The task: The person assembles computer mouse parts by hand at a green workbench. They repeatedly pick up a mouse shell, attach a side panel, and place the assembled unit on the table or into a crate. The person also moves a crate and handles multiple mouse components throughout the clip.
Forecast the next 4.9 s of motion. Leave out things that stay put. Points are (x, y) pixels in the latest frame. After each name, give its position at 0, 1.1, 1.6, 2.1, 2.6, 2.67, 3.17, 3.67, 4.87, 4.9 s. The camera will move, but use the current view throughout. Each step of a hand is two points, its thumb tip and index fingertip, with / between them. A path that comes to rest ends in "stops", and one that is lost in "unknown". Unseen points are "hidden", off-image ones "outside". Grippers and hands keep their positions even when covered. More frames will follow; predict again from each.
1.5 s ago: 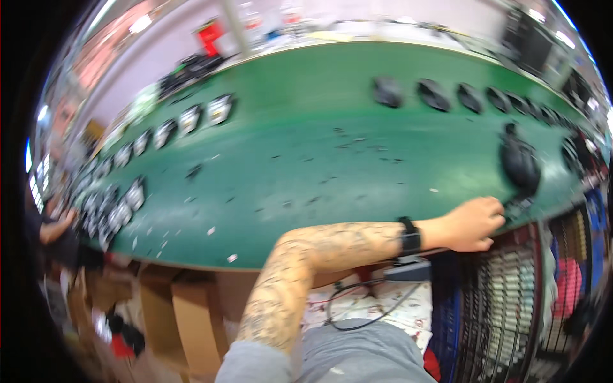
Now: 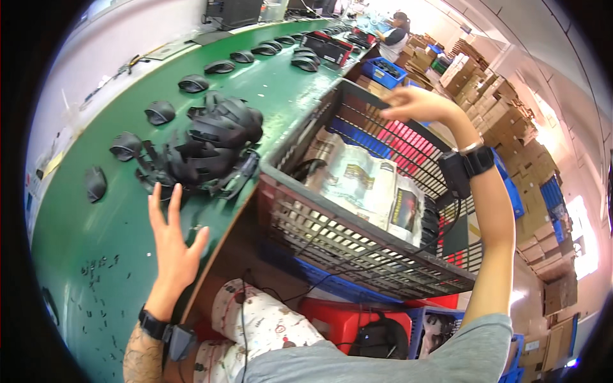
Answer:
right hand: (383, 114)/(385, 102) (429, 202)/(436, 202) (431, 203)/(436, 210) (441, 242)/(437, 210) (439, 243)/(435, 216) (439, 241)/(437, 216) (433, 250)/(427, 229) (437, 255)/(430, 240) unknown

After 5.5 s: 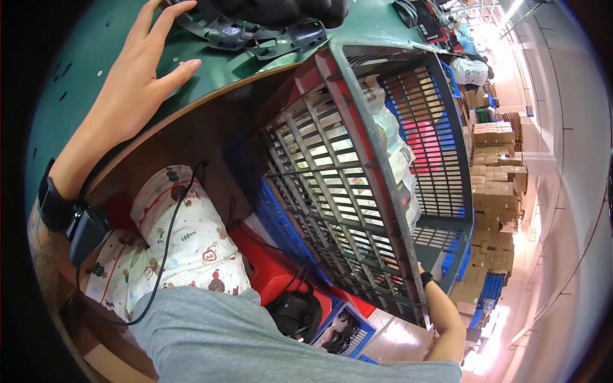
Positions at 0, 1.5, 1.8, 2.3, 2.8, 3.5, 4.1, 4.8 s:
stack of black mouse shells: hidden (477, 196) (480, 181) (473, 48) outside (153, 10) (176, 7) (182, 2)
newspaper sheet: (395, 153) (395, 153) (395, 153) (395, 153) (395, 153) (395, 153) (395, 153) (378, 159)
left hand: (183, 56)/outside (199, 66)/(197, 17) (199, 66)/(198, 16) (199, 66)/(194, 16) (178, 8)/outside unknown

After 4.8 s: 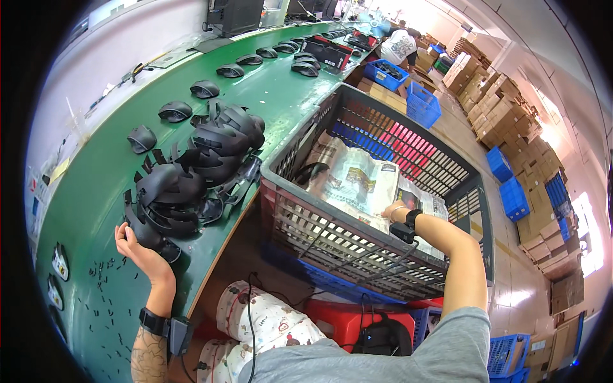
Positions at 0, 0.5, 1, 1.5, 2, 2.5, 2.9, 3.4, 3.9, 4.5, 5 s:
newspaper sheet: (369, 187) (369, 173) (474, 181) (481, 242) (457, 284) (435, 296) (452, 297) hidden hidden hidden hidden
left hand: (124, 230)/(125, 222) (121, 230)/(123, 222) (117, 218)/(116, 216) (105, 208)/(104, 205) (113, 203)/(112, 201) (112, 202)/(112, 202) (113, 217)/(113, 211) (127, 235)/(122, 227) (137, 251)/(133, 244) (157, 241)/(147, 240) (163, 226)/(149, 226)
right hand: (379, 216)/(390, 215) (406, 183)/(411, 188) (509, 216)/(508, 216) (452, 278)/(449, 284) (434, 291)/(431, 292) (426, 296)/(427, 301) (530, 284)/(528, 279) (346, 143)/(350, 131) (320, 190)/(314, 176) unknown

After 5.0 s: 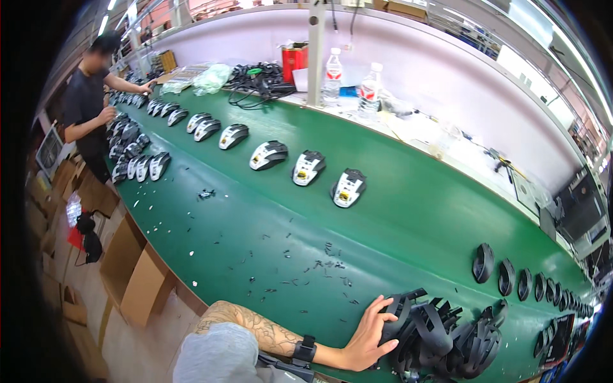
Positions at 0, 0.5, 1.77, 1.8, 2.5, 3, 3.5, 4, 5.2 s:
stack of black mouse shells: hidden hidden hidden hidden hidden hidden hidden outside (465, 349)
left hand: (398, 341)/(395, 317) (402, 342)/(397, 318) (406, 340)/(399, 321) (406, 341)/(399, 321) (409, 341)/(402, 322) (400, 341)/(398, 320) (390, 338)/(389, 323) (391, 339)/(390, 324) (383, 328)/(385, 316)

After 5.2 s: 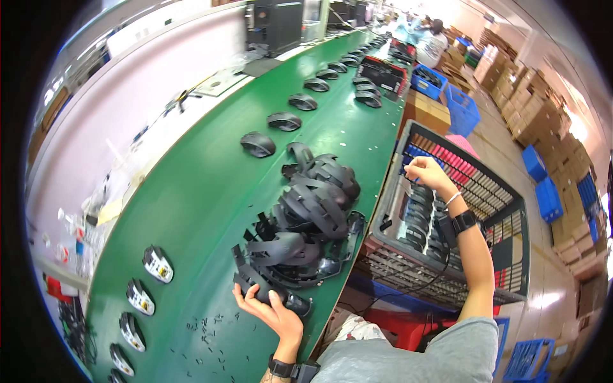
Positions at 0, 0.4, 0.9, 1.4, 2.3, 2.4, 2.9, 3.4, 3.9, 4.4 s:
black mouse top shell: hidden (374, 230) (374, 235) (374, 233) (382, 234) (391, 223) (377, 135) (234, 302) (251, 298) (226, 301)
left hand: (268, 293)/(258, 288) (260, 296)/(248, 288) (260, 297)/(249, 289) (261, 296)/(252, 290) (263, 295)/(255, 290) (263, 295)/(255, 291) (274, 295)/(260, 288) (197, 319)/(200, 302) (258, 318)/(233, 301) (219, 320)/(220, 315)
right hand: (403, 170)/(406, 173) (387, 256)/(377, 225) (380, 252)/(379, 230) (377, 249)/(376, 232) (383, 245)/(386, 235) (394, 232)/(399, 224) (368, 143)/(377, 129) (240, 291)/(221, 290) (270, 298)/(239, 305) (229, 306)/(210, 276)

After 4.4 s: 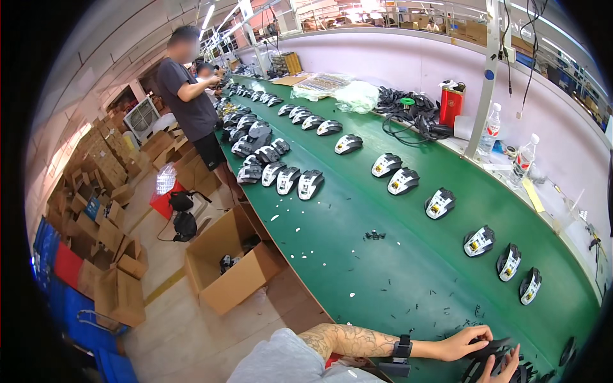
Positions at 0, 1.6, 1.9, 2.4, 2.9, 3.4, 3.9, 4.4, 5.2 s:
black mouse top shell: (493, 349) (499, 321) (503, 321) (490, 338) (495, 319) (492, 307) (490, 307) (493, 300) (488, 305)
white and black mouse body: (530, 285) (530, 285) (536, 294) (507, 299) (507, 319) (505, 308) (502, 309) (506, 305) (498, 313)
left hand: (486, 345)/(485, 343) (531, 289)/(530, 257) (533, 297)/(536, 270) (496, 285)/(496, 283) (495, 306)/(493, 297) (491, 297)/(490, 281) (491, 318)/(491, 286) (493, 308)/(495, 281) (483, 274)/(483, 286)
right hand: (495, 355)/(523, 343) (489, 326)/(506, 317) (492, 325)/(508, 317) (485, 331)/(518, 315) (476, 328)/(514, 317) (482, 328)/(510, 311) (479, 330)/(505, 310) (501, 323)/(491, 329) (507, 322)/(496, 323)

